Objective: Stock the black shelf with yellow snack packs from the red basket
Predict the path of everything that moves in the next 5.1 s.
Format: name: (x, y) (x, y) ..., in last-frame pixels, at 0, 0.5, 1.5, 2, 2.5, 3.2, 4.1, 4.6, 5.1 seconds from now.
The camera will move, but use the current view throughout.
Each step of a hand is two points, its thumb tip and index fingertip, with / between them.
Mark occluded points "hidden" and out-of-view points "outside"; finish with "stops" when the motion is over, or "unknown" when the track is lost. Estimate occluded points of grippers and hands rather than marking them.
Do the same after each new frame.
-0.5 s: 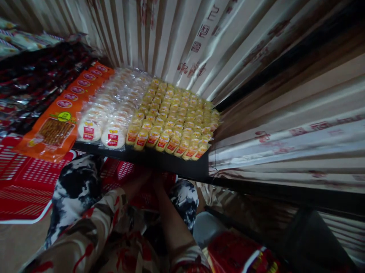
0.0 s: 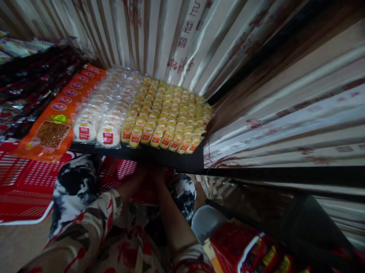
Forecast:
yellow snack pack: hidden (147, 173) (151, 179) (153, 176) (160, 171) (183, 164) (221, 120) (214, 120) (209, 120)
right hand: (152, 169)/(150, 167) (153, 177)/(148, 170) (159, 185)/(156, 174) (161, 177)/(157, 171) (170, 174)/(168, 173) (186, 171)/(181, 168) (200, 136)/(206, 131) (207, 138)/(211, 132) (208, 134)/(205, 130)

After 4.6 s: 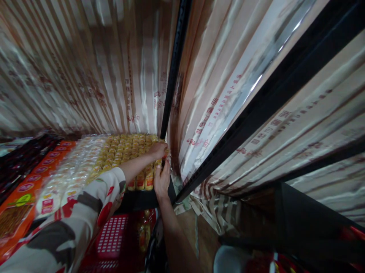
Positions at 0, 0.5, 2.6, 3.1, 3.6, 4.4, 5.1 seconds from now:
yellow snack pack: hidden hidden hidden hidden (122, 234) (123, 233) (131, 221)

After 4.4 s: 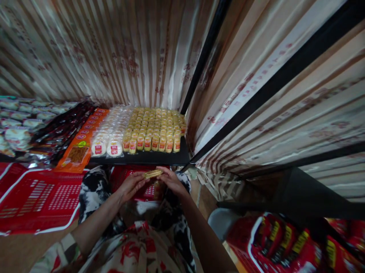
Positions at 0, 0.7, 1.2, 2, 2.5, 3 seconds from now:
yellow snack pack: (152, 174) (158, 167) (171, 154) (186, 131) (186, 129) (185, 133)
left hand: (145, 177)/(144, 174) (150, 168)/(151, 167) (170, 150)/(167, 148) (187, 130)/(190, 126) (188, 131)/(189, 129) (186, 131)/(187, 130)
right hand: (158, 177)/(155, 168) (165, 168)/(163, 169) (176, 156)/(173, 157) (183, 142)/(186, 134) (183, 140)/(184, 136) (183, 139)/(183, 136)

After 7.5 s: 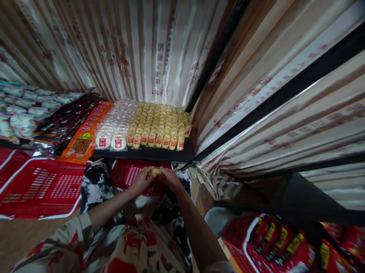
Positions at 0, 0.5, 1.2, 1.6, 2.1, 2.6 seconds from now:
yellow snack pack: (156, 173) (161, 166) (174, 156) (179, 147) (192, 130) (191, 131)
left hand: (155, 174)/(156, 169) (159, 169)/(158, 166) (175, 164)/(173, 160) (181, 146)/(181, 139) (195, 130)/(196, 125) (193, 131)/(195, 128)
right hand: (160, 168)/(159, 171) (168, 163)/(166, 166) (174, 158)/(176, 151) (182, 150)/(182, 142) (189, 143)/(195, 134) (188, 143)/(192, 134)

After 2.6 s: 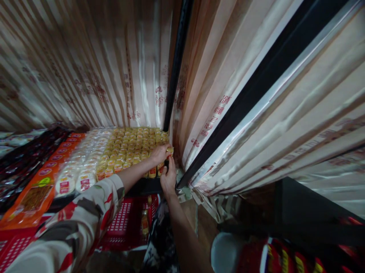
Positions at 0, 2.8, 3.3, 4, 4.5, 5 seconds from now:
yellow snack pack: hidden hidden hidden (129, 208) (155, 176) (171, 157)

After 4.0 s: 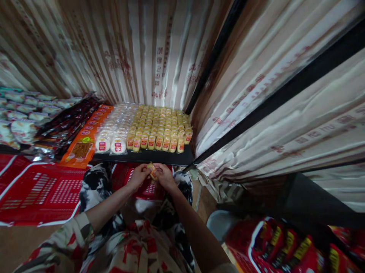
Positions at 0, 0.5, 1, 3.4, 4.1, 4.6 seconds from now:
yellow snack pack: (152, 171) (179, 150) (194, 137) (189, 140) stops
left hand: (153, 169)/(152, 168) (177, 149)/(179, 145) (195, 137)/(196, 136) unknown
right hand: (154, 171)/(152, 166) (180, 159)/(184, 149) (188, 151)/(197, 142) unknown

